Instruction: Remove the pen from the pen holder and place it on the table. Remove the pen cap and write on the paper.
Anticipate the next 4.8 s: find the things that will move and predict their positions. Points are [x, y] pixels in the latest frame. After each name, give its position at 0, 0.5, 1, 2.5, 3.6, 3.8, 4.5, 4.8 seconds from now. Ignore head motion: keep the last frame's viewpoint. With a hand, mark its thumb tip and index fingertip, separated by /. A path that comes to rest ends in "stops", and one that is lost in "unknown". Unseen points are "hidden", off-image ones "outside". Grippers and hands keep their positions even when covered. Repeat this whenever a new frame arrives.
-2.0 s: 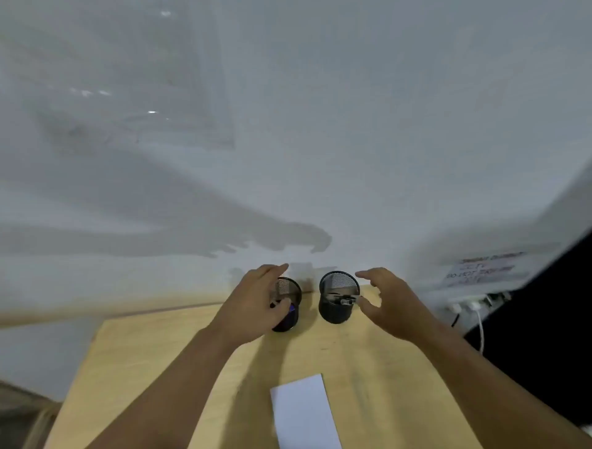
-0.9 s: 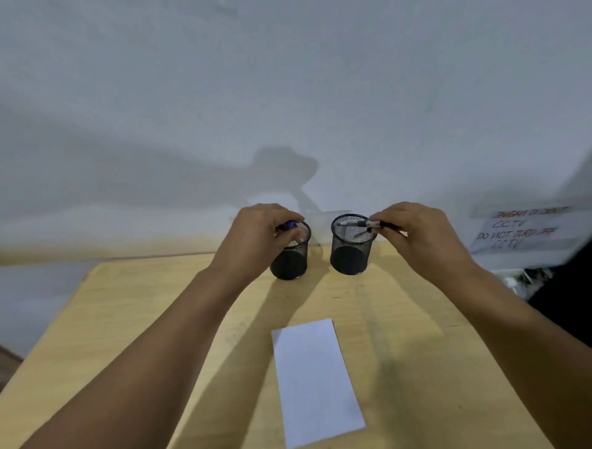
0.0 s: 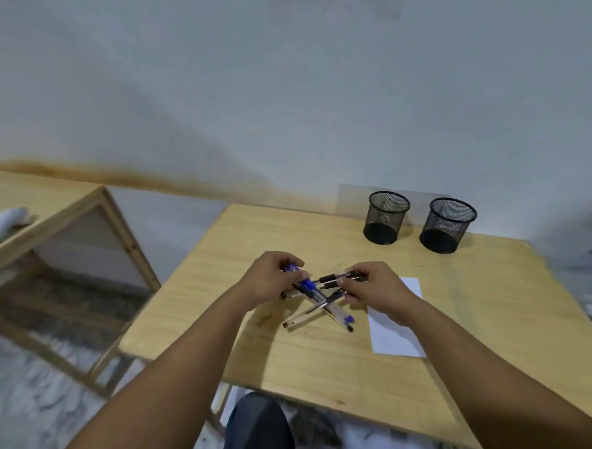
black gel pen with label: [316, 308] [342, 325] [361, 340] [411, 307] [414, 330] [416, 332] [448, 284] [418, 276]
black gel pen: [335, 283] [321, 286] stops
black gel pen with label: [326, 279] [302, 272] stops
black gel pen: [324, 306] [303, 303] stops
blue gel pen: [320, 294] [307, 288] stops
blue gel pen: [316, 296] [301, 288] stops
clear pen cap with black clip: hidden [340, 289] [345, 303] [386, 292] [357, 284] [370, 296] stops
left hand: [306, 274]/[303, 269] [294, 278]/[297, 259] [321, 298]/[326, 281] [386, 295]/[396, 297] [357, 293]/[353, 286] [365, 301]/[359, 282] [400, 354]/[388, 324] [397, 351]/[387, 322]
right hand: [340, 281]/[340, 283] [339, 278]/[343, 262] [344, 320]/[349, 303] [394, 299]/[398, 305] [413, 308]/[406, 294] [414, 311]/[407, 296] [420, 275]/[411, 269] [394, 275]/[387, 272]

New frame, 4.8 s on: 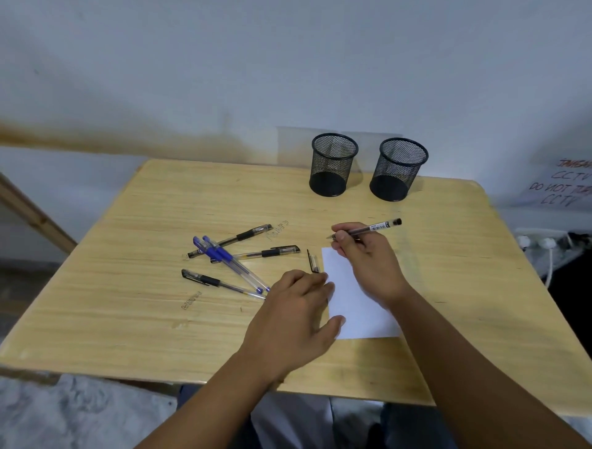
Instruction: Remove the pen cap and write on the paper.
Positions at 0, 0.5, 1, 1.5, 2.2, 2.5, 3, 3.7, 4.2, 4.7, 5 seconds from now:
black gel pen with label: [365, 231] [371, 232] [365, 234] [363, 235] [364, 235] [365, 236] [365, 236] [367, 235] [366, 235] [391, 226] [401, 232]
right hand: [339, 232]/[331, 229] [339, 242]/[345, 237] [335, 240]/[342, 242] [333, 241]/[341, 243] [334, 241]/[342, 244] [335, 241]/[343, 244] [336, 240]/[343, 244] [337, 241]/[347, 244] [337, 242]/[346, 243] [358, 231]/[365, 227] [363, 236]/[371, 232]

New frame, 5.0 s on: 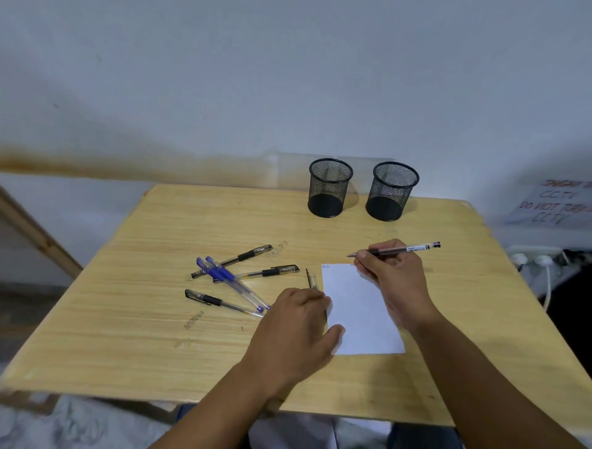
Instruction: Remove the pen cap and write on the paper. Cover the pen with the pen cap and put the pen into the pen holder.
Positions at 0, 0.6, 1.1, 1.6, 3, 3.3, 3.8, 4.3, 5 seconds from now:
black gel pen with label: [395, 250] [413, 268] [414, 278] [406, 293] [405, 310] [429, 239] [384, 167] [344, 175] [337, 182]
clear pen cap with black clip: [311, 280] [309, 279] [329, 285] [333, 299] [344, 306] [378, 261] hidden hidden hidden
left hand: [341, 327]/[331, 311] [312, 281]/[309, 293] [323, 292]/[334, 283] [331, 303]/[344, 296] [343, 308]/[350, 301] [373, 265]/[372, 256] [344, 200]/[308, 179] [343, 196]/[318, 177] [283, 233]/[287, 224]
right hand: [359, 255]/[367, 250] [373, 270]/[381, 268] [374, 284]/[378, 278] [369, 302]/[373, 293] [366, 313]/[368, 301] [399, 249]/[392, 245] [395, 180]/[390, 180] [359, 164]/[357, 166] [334, 202]/[335, 180]

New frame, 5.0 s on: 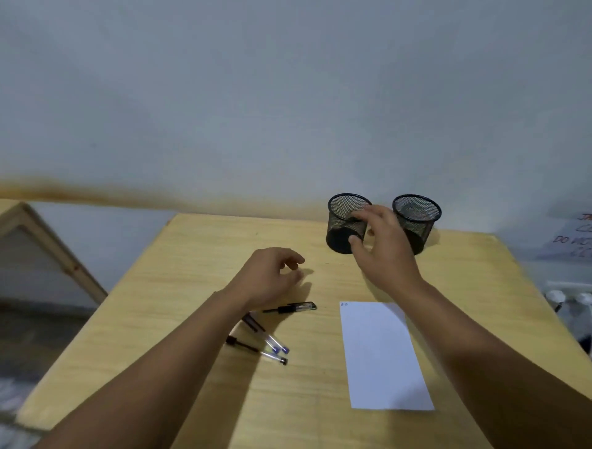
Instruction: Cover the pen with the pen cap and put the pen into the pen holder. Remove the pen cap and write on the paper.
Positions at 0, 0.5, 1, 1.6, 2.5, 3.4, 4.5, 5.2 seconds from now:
black gel pen: [276, 310] [279, 312] [316, 295] [396, 272] [445, 298] [398, 293] [390, 294] [391, 295]
clear pen cap with black clip: [306, 306] [305, 306] [351, 288] [384, 308] [326, 293] [306, 288] stops
left hand: [300, 269]/[303, 258] [281, 300]/[283, 300] [297, 295]/[297, 295] [355, 286]/[349, 262] [320, 291]/[327, 301] [354, 340]/[347, 307] [353, 342]/[340, 309] [353, 343]/[341, 312]
right hand: [352, 238]/[353, 215] [301, 308]/[298, 297] [348, 287]/[343, 283] [378, 286]/[375, 290] [399, 298]/[397, 294] [367, 298]/[369, 294] [359, 298]/[363, 300] [361, 300]/[366, 303]

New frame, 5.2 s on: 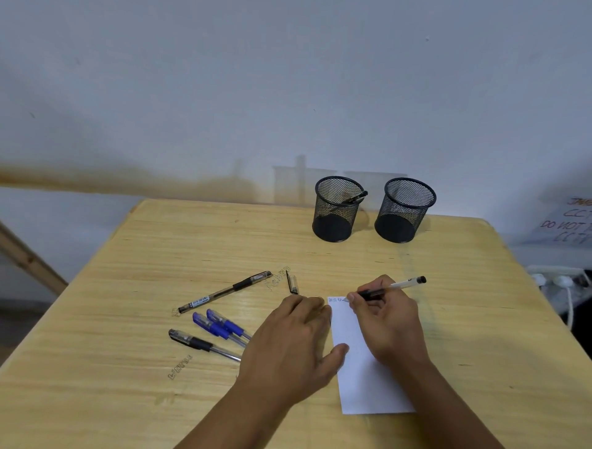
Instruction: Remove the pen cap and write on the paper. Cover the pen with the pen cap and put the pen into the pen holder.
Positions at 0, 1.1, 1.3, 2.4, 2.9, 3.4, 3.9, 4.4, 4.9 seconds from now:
black gel pen: [386, 289] [388, 288] [389, 288] [410, 280] [421, 300] [423, 305] [414, 311] [416, 315] [401, 311]
clear pen cap with black clip: [291, 282] [291, 282] [291, 282] [291, 282] [294, 292] [336, 313] [353, 327] [364, 325] [354, 318]
left hand: [345, 342]/[330, 307] [345, 341]/[330, 303] [345, 342]/[330, 304] [347, 338]/[324, 322] [304, 286]/[299, 282] [315, 310]/[328, 307] [339, 325]/[354, 319] [342, 321]/[357, 311] [335, 316]/[351, 307]
right hand: [353, 293]/[357, 297] [355, 290]/[360, 295] [355, 290]/[361, 295] [373, 283]/[378, 286] [382, 305]/[388, 305] [380, 315]/[392, 308] [372, 318]/[378, 314] [393, 320]/[384, 319] [375, 311]/[363, 311]

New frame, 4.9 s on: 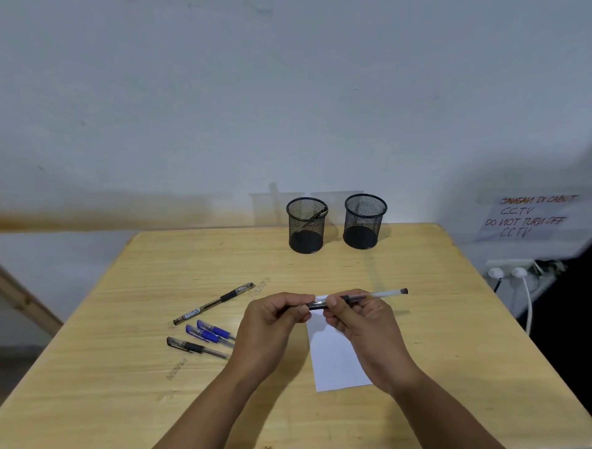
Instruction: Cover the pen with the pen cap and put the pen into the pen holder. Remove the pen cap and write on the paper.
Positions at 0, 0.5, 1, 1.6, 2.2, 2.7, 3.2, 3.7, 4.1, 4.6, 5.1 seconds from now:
black gel pen: [356, 299] [357, 232] [345, 207] [318, 217] stops
black gel pen with label: [215, 304] [215, 304] [215, 304] [215, 304] [215, 304] [227, 290] [307, 276] [344, 316] [340, 314] [344, 330] [349, 334]
clear pen cap with black clip: [315, 305] [350, 264] hidden hidden hidden hidden hidden hidden hidden hidden hidden
clear pen cap with black clip: [245, 288] [245, 288] [245, 288] [245, 288] [245, 288] [261, 280] [327, 255] [324, 272] [321, 281] [290, 277] [281, 280]
left hand: [303, 308]/[314, 298] [308, 264]/[303, 254] [320, 244]/[292, 224] [310, 246]/[303, 229] [227, 283]/[227, 272] [214, 291]/[220, 289] [299, 291]/[299, 289] [322, 264]/[327, 262] [318, 276]/[325, 278] [287, 258]/[291, 260] [282, 277]/[277, 272]
right hand: [330, 297]/[324, 299] [350, 239]/[343, 245] [356, 206]/[356, 208] [338, 204]/[333, 181] [265, 284]/[256, 268] [252, 280]/[248, 278] [315, 268]/[315, 262] [330, 277]/[319, 277] [329, 285]/[328, 301] [333, 300]/[320, 280] [336, 308]/[333, 289]

